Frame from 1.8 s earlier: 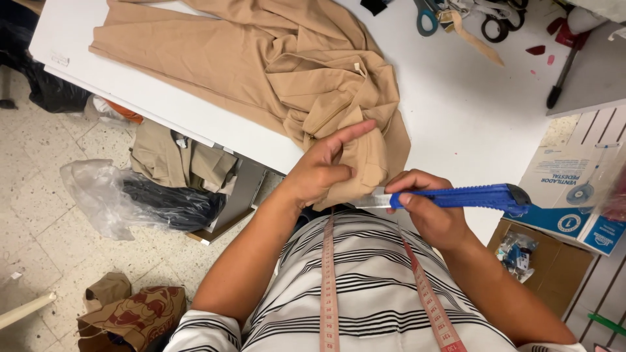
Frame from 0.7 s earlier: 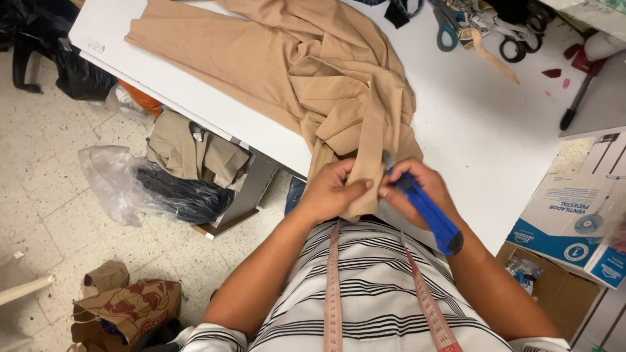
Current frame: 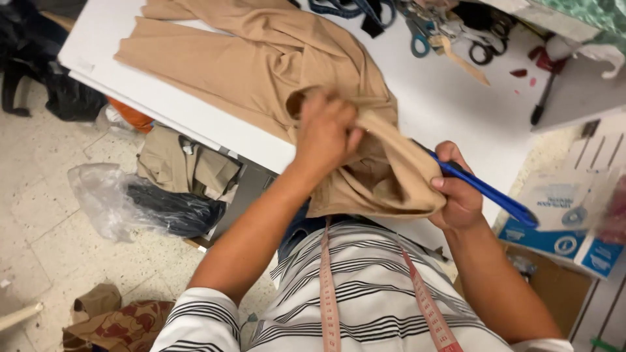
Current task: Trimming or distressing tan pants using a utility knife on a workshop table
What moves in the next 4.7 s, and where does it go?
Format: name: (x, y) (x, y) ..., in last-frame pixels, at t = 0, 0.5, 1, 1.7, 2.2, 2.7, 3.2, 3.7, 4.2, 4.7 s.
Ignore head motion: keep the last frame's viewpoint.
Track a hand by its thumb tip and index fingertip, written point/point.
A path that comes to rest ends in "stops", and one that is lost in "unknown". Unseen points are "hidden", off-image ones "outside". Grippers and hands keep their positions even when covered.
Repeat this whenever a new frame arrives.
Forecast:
tan pants: (313, 83) (286, 76) (305, 98) (394, 147) (371, 125) (365, 119) (366, 111) stops
blue utility knife: (481, 187) (459, 134) (439, 104) (345, 125) (438, 183) (386, 184) (493, 200) (458, 212) (469, 212) (463, 221)
left hand: (361, 127)/(355, 122) (244, 105)/(253, 82) (339, 242)/(363, 235) (353, 158)/(353, 143) (323, 127)/(334, 120) (314, 143)/(322, 133) (365, 151)/(374, 154) (384, 172)/(381, 156) (390, 180)/(386, 161) (381, 155)/(391, 157)
right hand: (424, 187)/(436, 165) (418, 118)/(443, 101) (461, 87)/(458, 80) (314, 108)/(317, 105) (393, 152)/(410, 151) (384, 176)/(386, 153) (446, 178)/(418, 157) (404, 176)/(407, 161) (424, 176)/(424, 168) (417, 187)/(422, 177)

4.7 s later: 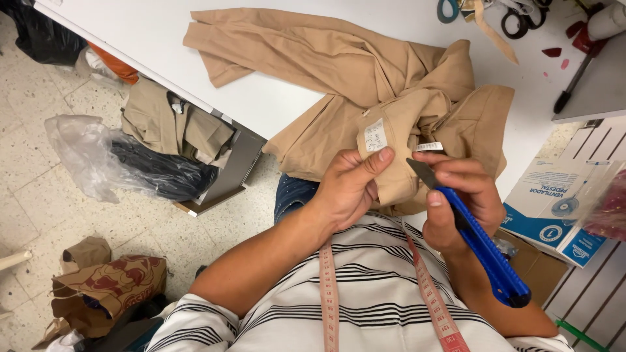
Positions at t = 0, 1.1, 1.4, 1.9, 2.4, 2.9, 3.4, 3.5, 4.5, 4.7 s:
tan pants: (379, 98) (392, 89) stops
blue utility knife: (474, 235) (488, 255) (494, 259) (492, 256) (475, 257) (482, 262) (490, 251) (486, 251) (525, 215) (497, 178)
left hand: (391, 148)/(402, 151) (408, 173)/(414, 148) (412, 177)/(419, 154) (416, 182)/(422, 160) (415, 177)/(419, 153) (414, 181)/(419, 159) (412, 180)/(415, 161) (414, 182)/(416, 160) (404, 163)/(404, 155) (393, 165)/(364, 103)
right hand: (429, 192)/(435, 179) (447, 206)/(455, 188) (449, 210)/(458, 195) (443, 203)/(456, 192) (433, 203)/(442, 193) (431, 205)/(440, 197) (438, 205)/(444, 191) (438, 204)/(445, 189) (425, 190)/(419, 179) (416, 168)/(415, 147)

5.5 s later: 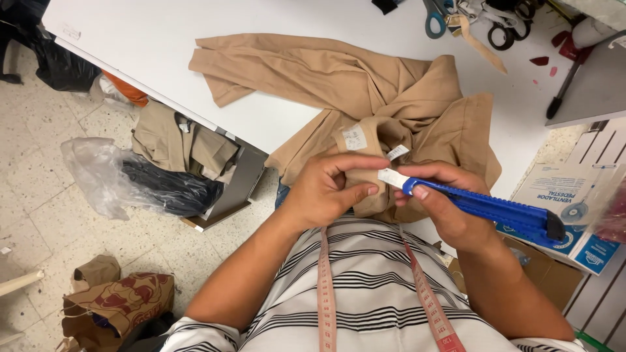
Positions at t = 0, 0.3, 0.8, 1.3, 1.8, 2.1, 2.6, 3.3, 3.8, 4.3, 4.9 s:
blue utility knife: (477, 205) (481, 208) (487, 211) (475, 179) (458, 180) (458, 196) (474, 203) (465, 191) (448, 188) (435, 170) (472, 188)
left hand: (381, 191)/(387, 162) (386, 199)/(396, 153) (387, 196)/(396, 137) (385, 167)/(363, 88) (375, 188)/(377, 147) (374, 187)/(379, 134) (380, 186)/(385, 125) (380, 177)/(385, 119) (363, 164)/(362, 105) (370, 184)/(373, 159) (381, 195)/(386, 138)
right hand: (416, 188)/(400, 174) (421, 193)/(405, 176) (426, 197)/(409, 181) (423, 173)/(408, 156) (398, 172)/(387, 158) (402, 183)/(392, 168) (417, 190)/(404, 175) (409, 179)/(395, 166) (392, 178)/(382, 166) (379, 163)/(372, 151) (406, 171)/(395, 156)

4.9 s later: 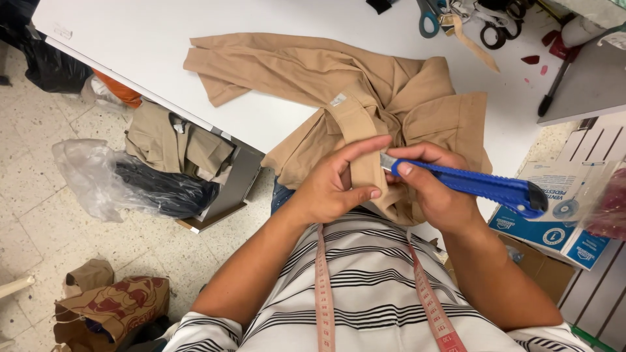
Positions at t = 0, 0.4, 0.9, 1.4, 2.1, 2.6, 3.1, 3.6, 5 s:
tan pants: (375, 103) (374, 103) (374, 103) (372, 102) (372, 102) (374, 100) (374, 100) (373, 102) (365, 122)
blue utility knife: (468, 183) (475, 186) (472, 196) (461, 197) (450, 175) (465, 195) (474, 192) (415, 155) (582, 135)
left hand: (378, 191)/(383, 134) (378, 196)/(385, 140) (372, 185)/(376, 127) (372, 181)/(375, 119) (371, 170)/(365, 133) (378, 183)/(378, 121) (380, 182)/(381, 115) (356, 165)/(333, 98) (288, 168)/(300, 154)
right hand: (403, 167)/(392, 153) (408, 176)/(396, 158) (407, 185)/(394, 168) (399, 187)/(388, 174) (392, 164)/(383, 152) (406, 178)/(396, 163) (411, 180)/(399, 167) (364, 146)/(380, 135) (561, 101)/(579, 99)

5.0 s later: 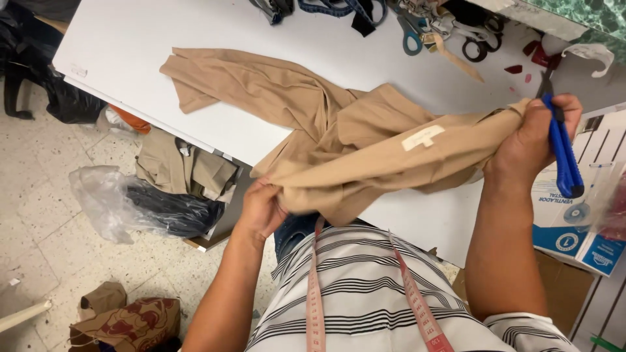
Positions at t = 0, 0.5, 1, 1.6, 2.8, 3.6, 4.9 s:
tan pants: (352, 137) (347, 131) (324, 135) (313, 129) (314, 130) (309, 129) (312, 138)
blue utility knife: (560, 137) (522, 126) (439, 153) (404, 160) (418, 173) (471, 190) (471, 277)
left hand: (283, 184)/(294, 170) (360, 183)/(350, 182) (377, 161)/(385, 179) (352, 157)/(356, 177) (374, 169)/(378, 186) (363, 172)/(371, 187) (369, 234)/(375, 251)
right hand: (537, 106)/(554, 103) (477, 97)/(494, 90) (398, 146)/(415, 123) (371, 136)/(390, 124) (385, 141)/(415, 137) (428, 157)/(434, 118) (428, 244)/(441, 236)

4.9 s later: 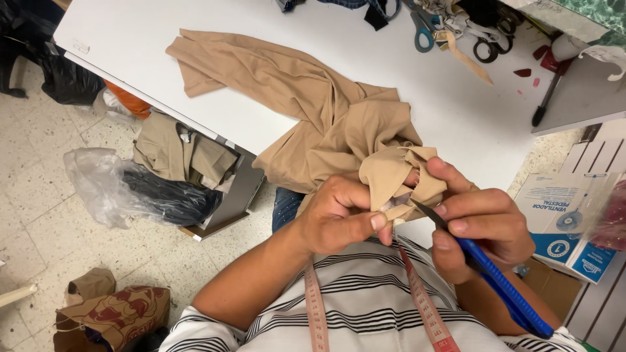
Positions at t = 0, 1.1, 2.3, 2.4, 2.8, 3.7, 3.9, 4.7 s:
blue utility knife: (486, 269) (412, 199) (460, 221) (467, 250) (455, 243) (460, 252) (477, 222) (414, 192)
left hand: (386, 221)/(388, 239) (358, 154)/(362, 183) (350, 150)/(369, 169) (358, 156)/(376, 175) (382, 178)/(389, 200) (351, 214)/(365, 239) (348, 201)/(358, 226) (339, 171)/(317, 172)
right hand: (443, 235)/(457, 227) (360, 162)/(376, 156) (396, 166)/(394, 156) (403, 217)/(389, 190) (394, 198)/(413, 192) (414, 211)/(428, 210) (455, 190)/(457, 170) (378, 146)/(388, 149)

